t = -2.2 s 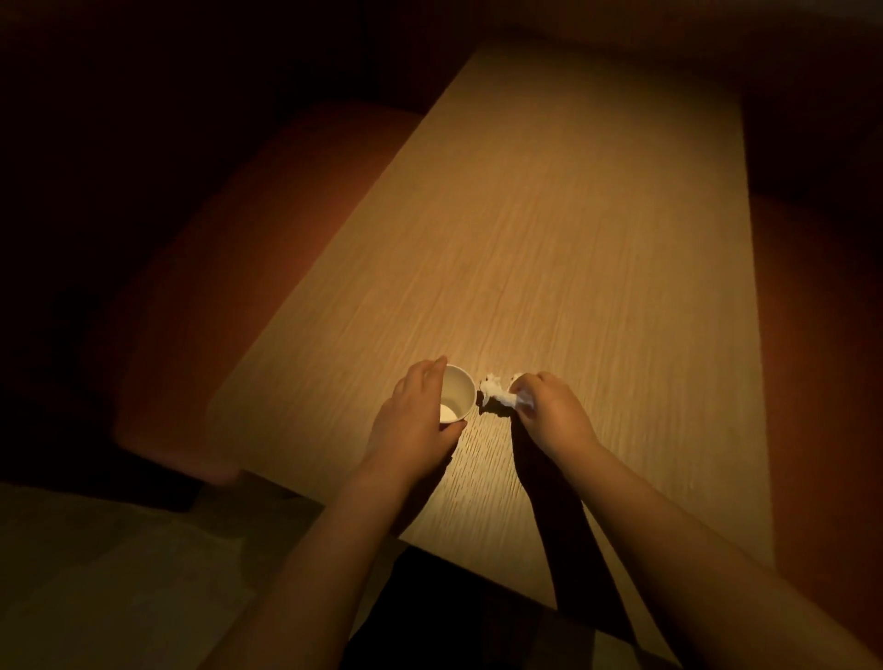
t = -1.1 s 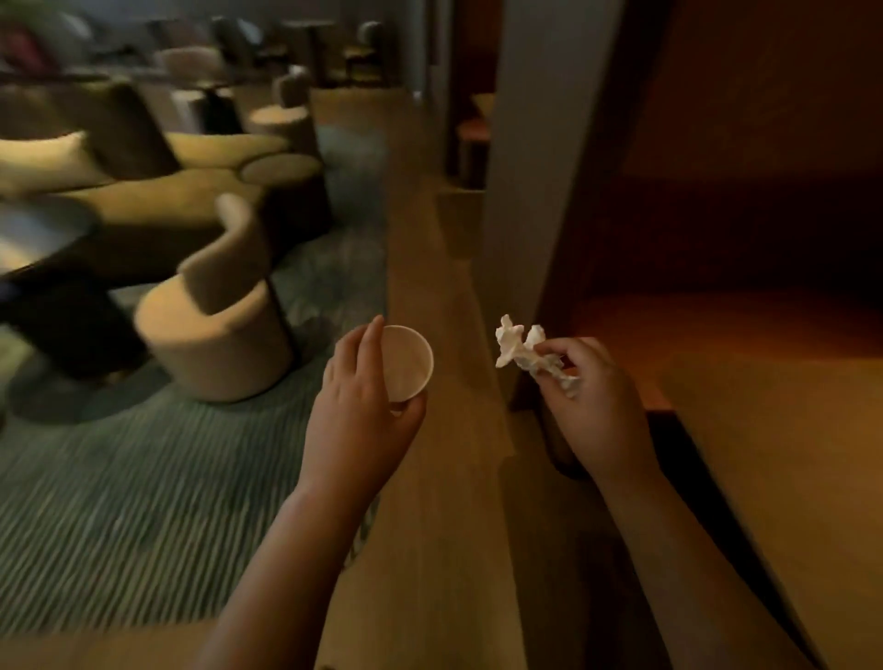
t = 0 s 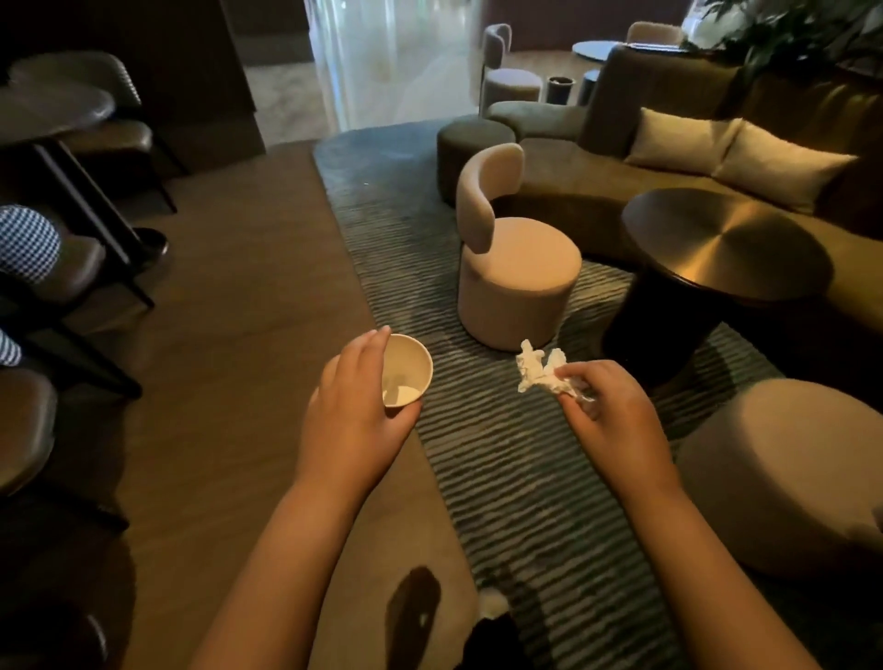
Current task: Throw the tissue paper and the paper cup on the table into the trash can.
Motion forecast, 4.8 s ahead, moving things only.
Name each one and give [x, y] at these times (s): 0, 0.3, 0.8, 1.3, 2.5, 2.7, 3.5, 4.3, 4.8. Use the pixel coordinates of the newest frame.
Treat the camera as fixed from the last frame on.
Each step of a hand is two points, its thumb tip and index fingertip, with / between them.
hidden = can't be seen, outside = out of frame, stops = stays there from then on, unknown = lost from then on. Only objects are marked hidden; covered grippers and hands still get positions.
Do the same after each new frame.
paper cup: [402, 370] [379, 234] [336, 121] [330, 61] outside outside outside outside outside
crumpled white tissue: [545, 372] [485, 235] [410, 128] [383, 70] [359, 5] outside outside outside outside
left hand: [424, 400]/[389, 324] [402, 253]/[365, 201] [349, 132]/[326, 99] [339, 71]/[324, 45] outside outside outside outside outside
right hand: [560, 399]/[554, 377] [496, 251]/[489, 235] [416, 140]/[411, 126] [386, 77]/[386, 70] [360, 9]/[360, 6] outside outside outside outside

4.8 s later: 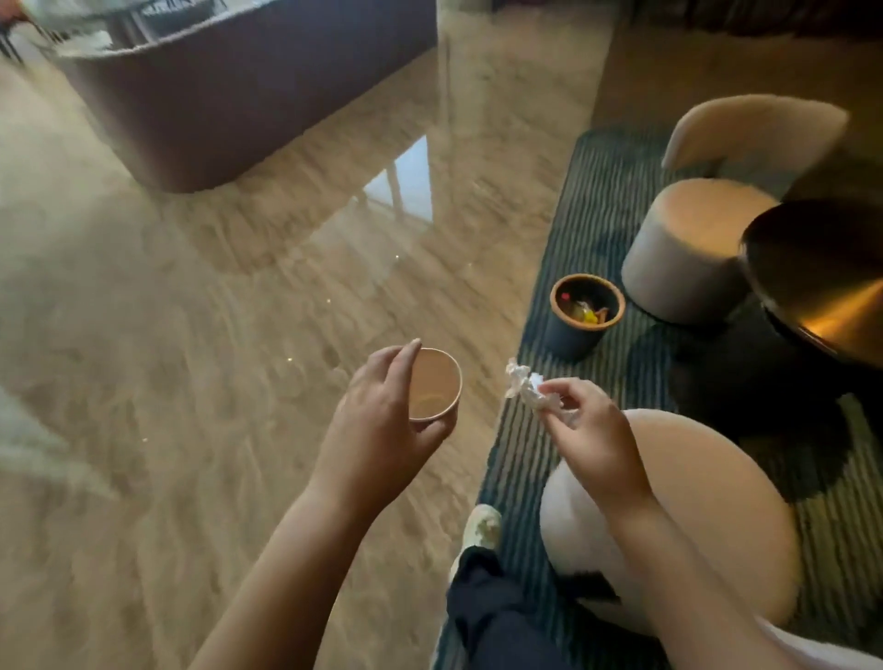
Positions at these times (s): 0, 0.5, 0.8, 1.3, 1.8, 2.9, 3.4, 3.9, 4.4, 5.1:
paper cup: [432, 385] [537, 167] [571, 154] [582, 186] [585, 247] hidden hidden hidden hidden hidden
crumpled white tissue: [530, 387] [612, 207] [638, 191] [630, 213] [615, 255] hidden hidden hidden hidden hidden
left hand: [455, 412]/[414, 339] [554, 179]/[535, 143] [581, 165]/[582, 138] [585, 193]/[592, 176] [585, 254]/[592, 237] outside outside outside outside unknown
right hand: [537, 406]/[539, 392] [611, 211]/[617, 212] [633, 198]/[641, 194] [627, 217]/[635, 215] [613, 258]/[619, 256] outside outside [761, 58]/outside unknown

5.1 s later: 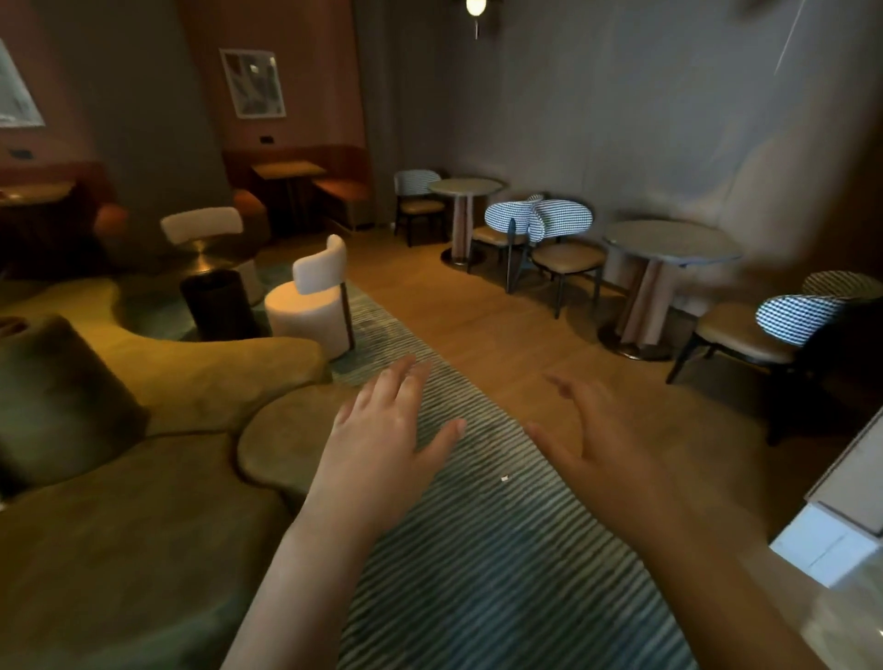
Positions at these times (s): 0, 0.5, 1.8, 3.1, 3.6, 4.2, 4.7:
left hand: [462, 414]/[429, 344] [525, 260]/[505, 239] [434, 171]/[421, 163] [340, 149]/[331, 143] [300, 132]/[292, 125] [258, 128]/[251, 123] [207, 137]/[198, 133]
right hand: [520, 422]/[532, 363] [564, 260]/[563, 239] [449, 163]/[444, 159] [349, 149]/[345, 146] [309, 133]/[304, 127] [266, 128]/[261, 122] [212, 138]/[206, 133]

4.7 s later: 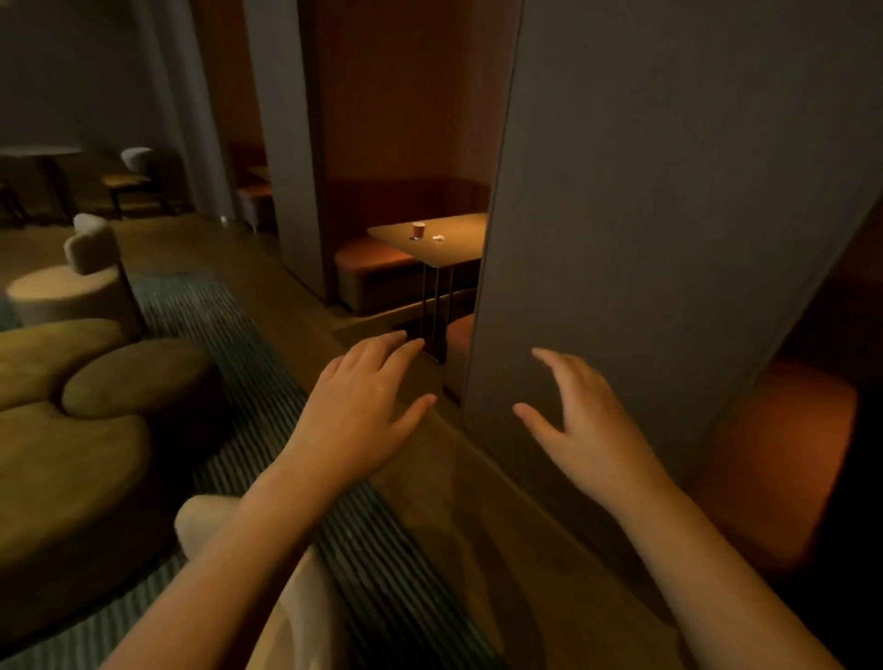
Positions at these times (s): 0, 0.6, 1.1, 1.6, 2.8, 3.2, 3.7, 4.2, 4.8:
red paper cup: [418, 229] [418, 229] [418, 229] [418, 229] [421, 226] [431, 205] [444, 172] [437, 179] [494, 245]
small crumpled white tissue: [439, 238] [439, 238] [439, 238] [439, 238] [435, 239] [447, 216] [456, 185] [431, 195] [439, 254]
left hand: [438, 393]/[424, 326] [418, 246]/[407, 219] [376, 207]/[366, 189] [392, 194]/[389, 182] [420, 227]/[424, 219] [431, 207]/[437, 198] [436, 172]/[450, 164] [419, 172]/[442, 165] [473, 229]/[503, 223]
right hand: [512, 400]/[529, 338] [454, 246]/[464, 228] [398, 216]/[403, 205] [412, 204]/[419, 196] [433, 238]/[436, 238] [445, 214]/[449, 212] [449, 181]/[457, 176] [424, 190]/[430, 181] [441, 245]/[443, 236]

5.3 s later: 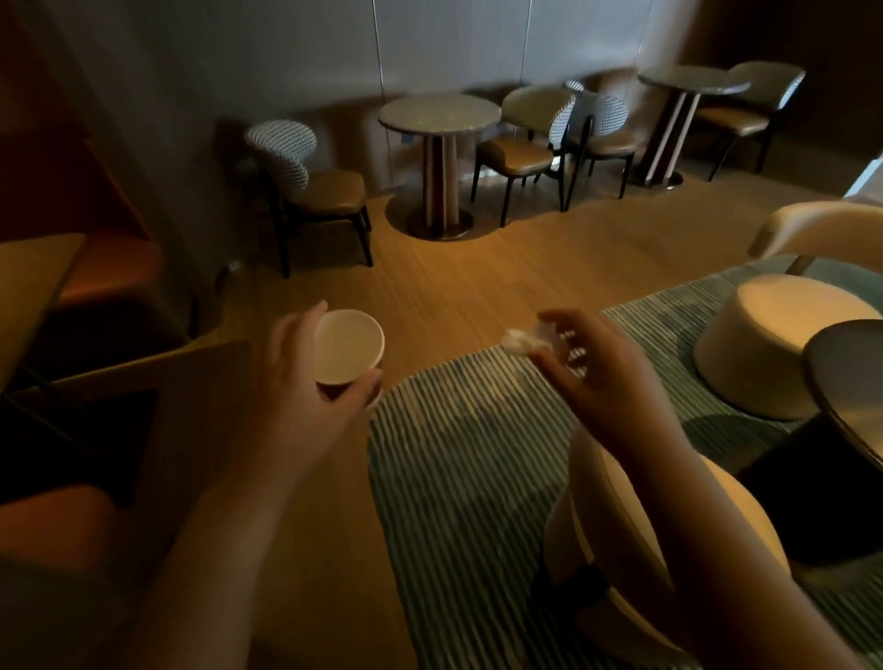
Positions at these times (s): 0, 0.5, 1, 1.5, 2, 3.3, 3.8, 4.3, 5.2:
red paper cup: [346, 349] [391, 137] [491, 73] [552, 40] [650, 33] outside outside outside outside
small crumpled white tissue: [528, 341] [454, 142] [532, 92] [585, 58] [684, 65] outside outside outside outside
left hand: [382, 377]/[333, 299] [408, 163]/[389, 133] [497, 99]/[488, 70] [558, 61]/[551, 38] [652, 52]/[655, 34] outside outside outside outside
right hand: [527, 356]/[531, 316] [459, 167]/[464, 152] [532, 108]/[539, 97] [585, 68]/[592, 58] [681, 70]/[689, 63] outside outside outside outside

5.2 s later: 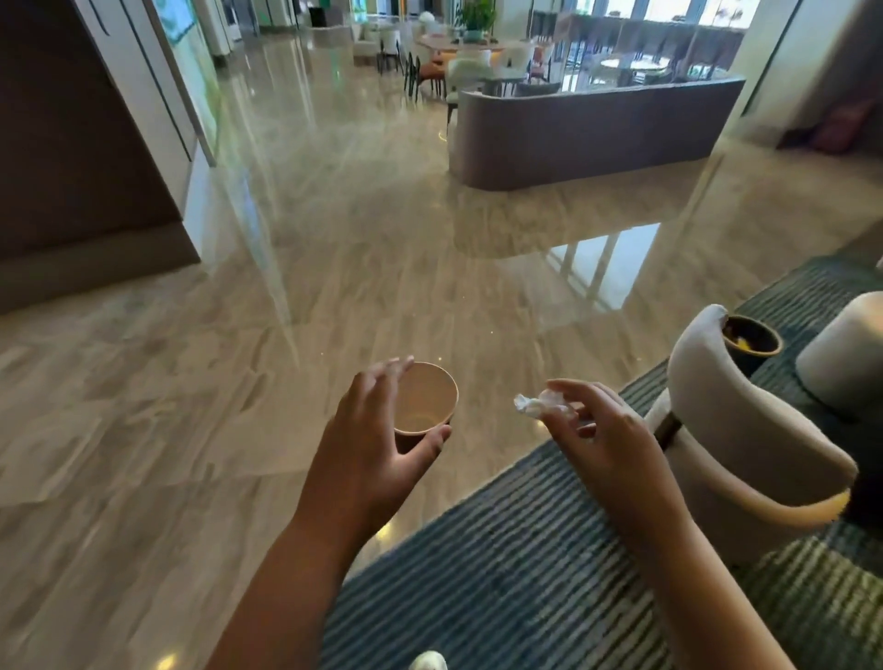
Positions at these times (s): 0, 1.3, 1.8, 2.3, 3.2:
red paper cup: [424, 401] [650, 133] [754, 152] [781, 210] [766, 267]
small crumpled white tissue: [542, 405] [695, 167] [788, 182] [808, 234] [782, 283]
left hand: [448, 429]/[416, 354] [653, 140]/[653, 124] [755, 160]/[763, 145] [778, 219]/[788, 207] [769, 267]/[777, 265]
right hand: [543, 408]/[542, 385] [695, 163]/[698, 162] [790, 177]/[793, 187] [807, 232]/[808, 237] [793, 283]/[798, 289]

